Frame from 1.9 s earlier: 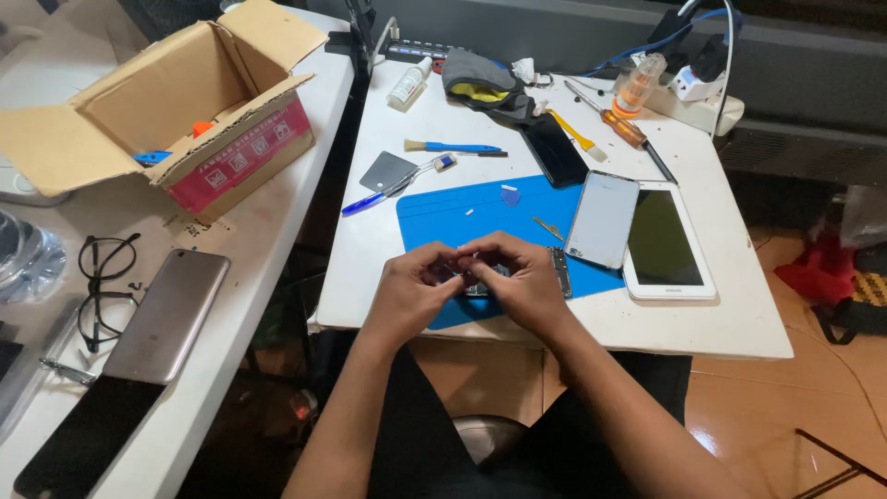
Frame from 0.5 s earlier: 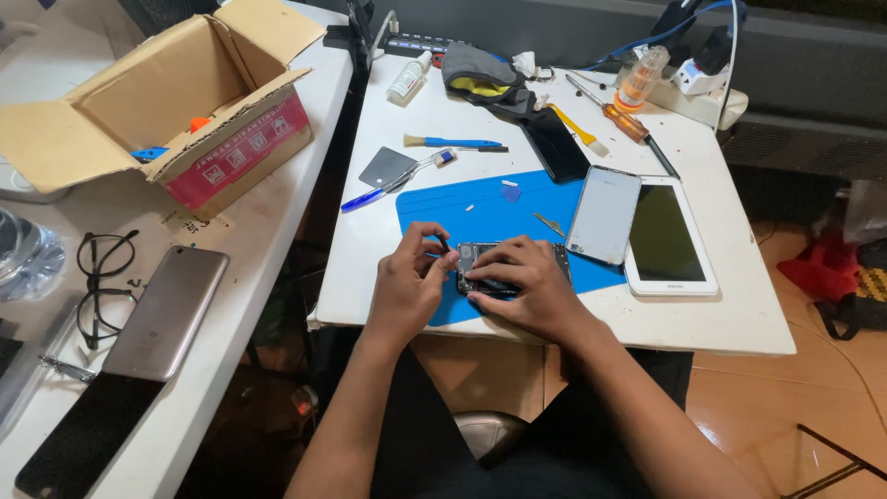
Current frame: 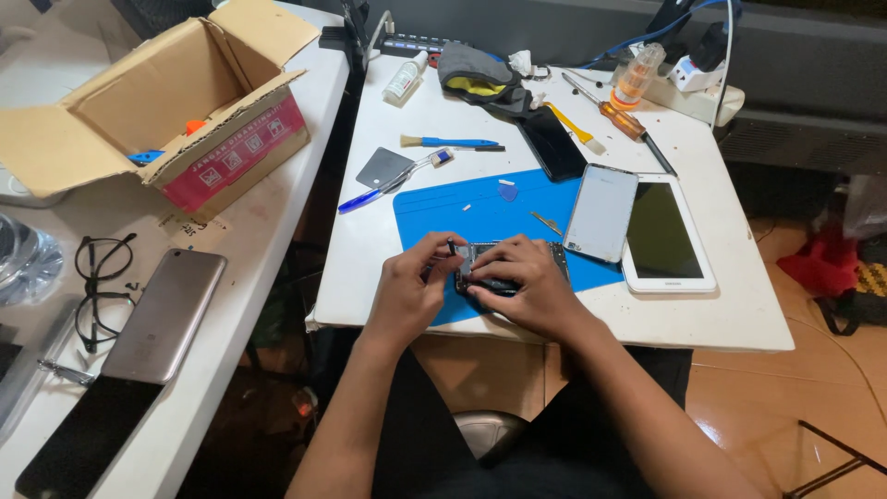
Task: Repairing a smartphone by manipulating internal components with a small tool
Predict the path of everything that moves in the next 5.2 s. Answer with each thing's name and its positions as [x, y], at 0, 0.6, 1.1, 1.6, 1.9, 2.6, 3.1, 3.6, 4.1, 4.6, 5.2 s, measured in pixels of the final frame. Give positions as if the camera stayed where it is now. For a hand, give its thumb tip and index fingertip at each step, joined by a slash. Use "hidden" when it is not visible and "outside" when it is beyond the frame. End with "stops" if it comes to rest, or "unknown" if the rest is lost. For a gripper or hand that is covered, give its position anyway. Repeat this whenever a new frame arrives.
left hand: [456, 259]/[462, 241] [457, 262]/[466, 254] [453, 258]/[459, 263] [453, 262]/[463, 219] [459, 257]/[465, 243] [458, 254]/[467, 246] [458, 255]/[469, 254] [454, 258]/[461, 261] [459, 255]/[462, 258] [460, 255]/[457, 261] [457, 264]/[447, 267]
right hand: [472, 288]/[470, 281] [441, 245]/[441, 238] [451, 244]/[440, 237] [452, 251]/[449, 244] [458, 252]/[446, 241] [444, 252]/[453, 231] [456, 247]/[453, 242] [453, 247]/[446, 240] [454, 249]/[445, 237] [451, 255]/[437, 248] [446, 258]/[443, 248]

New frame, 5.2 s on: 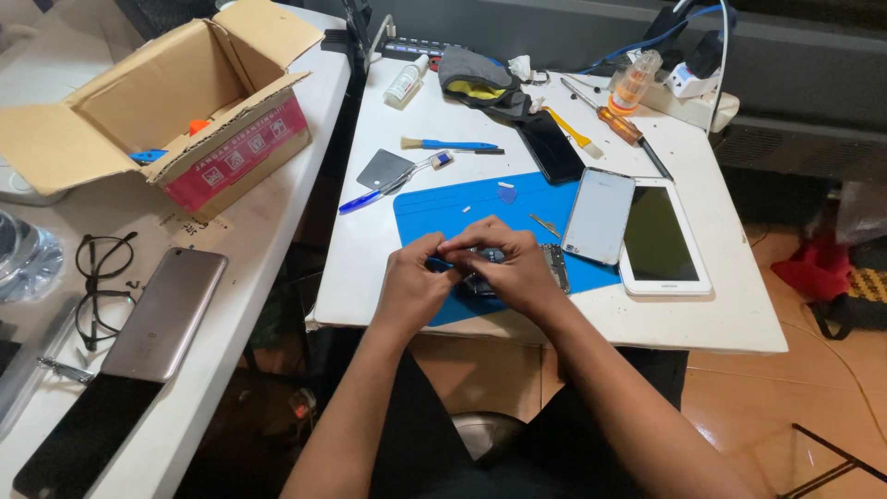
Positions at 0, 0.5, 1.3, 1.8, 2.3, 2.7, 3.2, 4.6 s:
small precision screwdriver: [453, 261] [458, 258] [464, 258] [436, 237] [454, 248] [460, 253] [451, 258] [452, 248]
left hand: [459, 264]/[448, 267] [466, 264]/[467, 250] [463, 263]/[470, 248] [443, 236]/[437, 216] [458, 250]/[455, 234] [460, 251]/[472, 243] [447, 262]/[462, 260] [452, 249]/[464, 226]
right hand: [448, 258]/[445, 248] [453, 245]/[457, 231] [470, 253]/[441, 213] [473, 300]/[476, 239] [482, 309]/[483, 251] [483, 287]/[481, 242] [448, 251]/[450, 240] [477, 304]/[479, 246]

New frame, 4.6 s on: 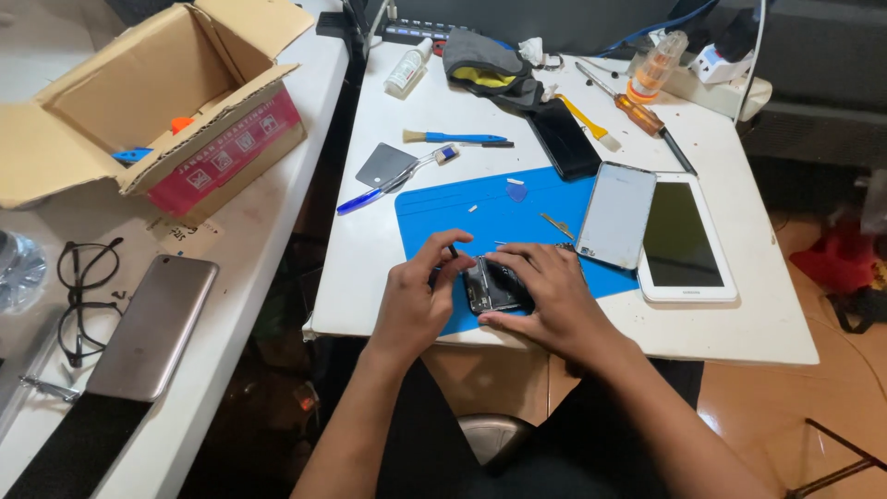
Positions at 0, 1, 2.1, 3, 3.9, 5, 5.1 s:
left hand: [457, 260]/[470, 237] [470, 260]/[483, 234] [474, 256]/[474, 257] [461, 264]/[466, 266] [471, 267]/[468, 270] [469, 267]/[472, 257] [466, 270]/[462, 268]
right hand: [484, 316]/[486, 254] [482, 314]/[489, 254] [462, 252]/[464, 242] [464, 250]/[454, 233] [464, 262]/[455, 241] [465, 263]/[461, 251] [463, 266]/[464, 253]

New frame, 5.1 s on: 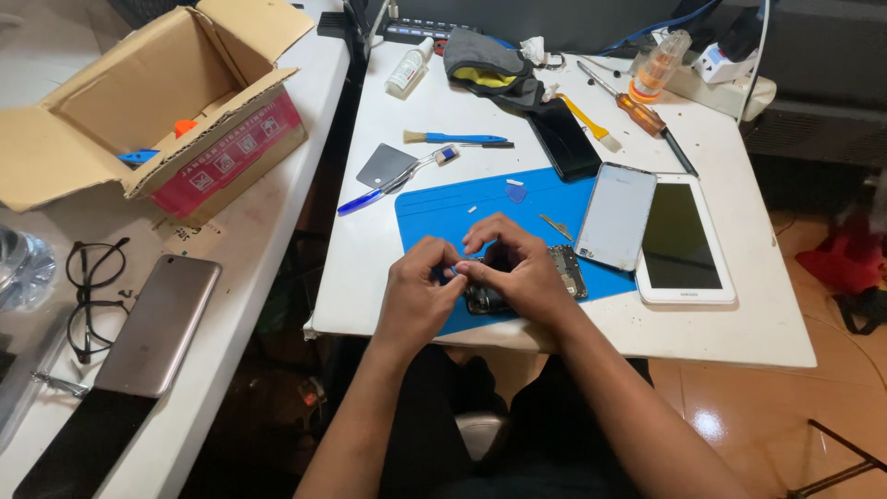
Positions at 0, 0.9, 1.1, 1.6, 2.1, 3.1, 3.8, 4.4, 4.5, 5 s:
small precision screwdriver: [456, 269] [445, 245] [447, 246] [453, 254] [457, 257] [446, 255] [451, 261] stops
left hand: [464, 269]/[459, 268] [454, 244]/[452, 236] [452, 247]/[453, 238] [455, 252]/[461, 236] [459, 257]/[471, 247] [451, 258]/[455, 260] [455, 263]/[459, 267] [464, 258]/[458, 260] [460, 262]/[464, 264] [460, 263]/[463, 267]
right hand: [460, 266]/[461, 253] [475, 329]/[484, 255] [474, 324]/[478, 262] [472, 332]/[476, 266] [473, 333]/[475, 266] [449, 253]/[441, 232] [453, 252]/[446, 245] [453, 248]/[448, 236] [458, 244]/[443, 233] [451, 255]/[442, 230]

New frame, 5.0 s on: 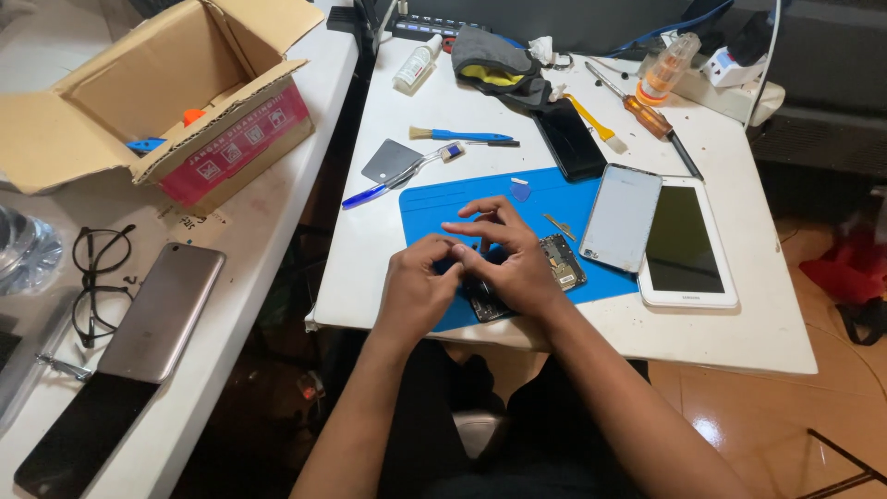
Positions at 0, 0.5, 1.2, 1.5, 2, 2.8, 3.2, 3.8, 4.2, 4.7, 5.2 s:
small precision screwdriver: [455, 258] [458, 257] [454, 257] [455, 256] [444, 249] [429, 253] [432, 256] [438, 269] [449, 270] [454, 273] [456, 275]
left hand: [462, 259]/[466, 262] [466, 259]/[457, 257] [456, 262]/[455, 263] [459, 263]/[459, 254] [449, 238]/[441, 234] [438, 235]/[452, 238] [430, 236]/[452, 240] [435, 268]/[441, 256] [445, 272]/[452, 265] [454, 269]/[457, 271] [455, 268]/[457, 275]
right hand: [454, 250]/[445, 225] [455, 244]/[458, 229] [457, 246]/[451, 241] [460, 241]/[450, 241] [478, 242]/[469, 227] [482, 316]/[482, 243] [483, 289]/[486, 239] [472, 302]/[476, 243] stops

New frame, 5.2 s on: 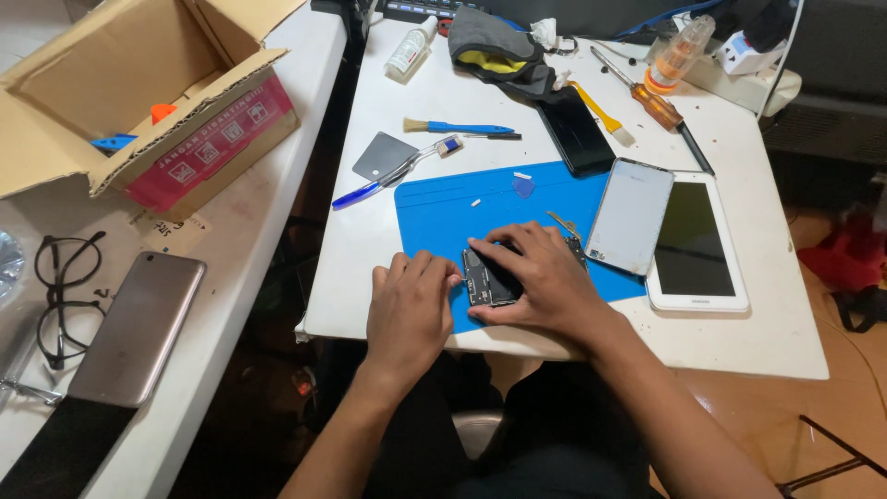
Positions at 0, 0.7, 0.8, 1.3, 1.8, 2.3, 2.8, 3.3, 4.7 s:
opened black smartphone: [524, 272] [524, 271] [524, 271] [525, 272] [524, 275] [522, 278] [523, 275] [530, 266] [487, 223]
small precision screwdriver: [456, 281] [455, 290] [455, 292] [458, 290] [458, 293] [447, 281] [432, 272] [431, 269] hidden
left hand: [455, 275]/[456, 281] [453, 287]/[456, 291] [455, 288]/[458, 292] [455, 288]/[456, 292] [458, 288]/[456, 293] [444, 276]/[450, 278] [437, 270]/[436, 269] [427, 270]/[446, 266] [488, 259]/[495, 200]
right hand: [471, 310]/[471, 244] [476, 312]/[474, 247] [477, 312]/[475, 247] [477, 310]/[474, 246] [475, 311]/[474, 248] [474, 319]/[471, 254] [474, 318]/[475, 252] [478, 299]/[484, 248] [564, 199]/[528, 193]

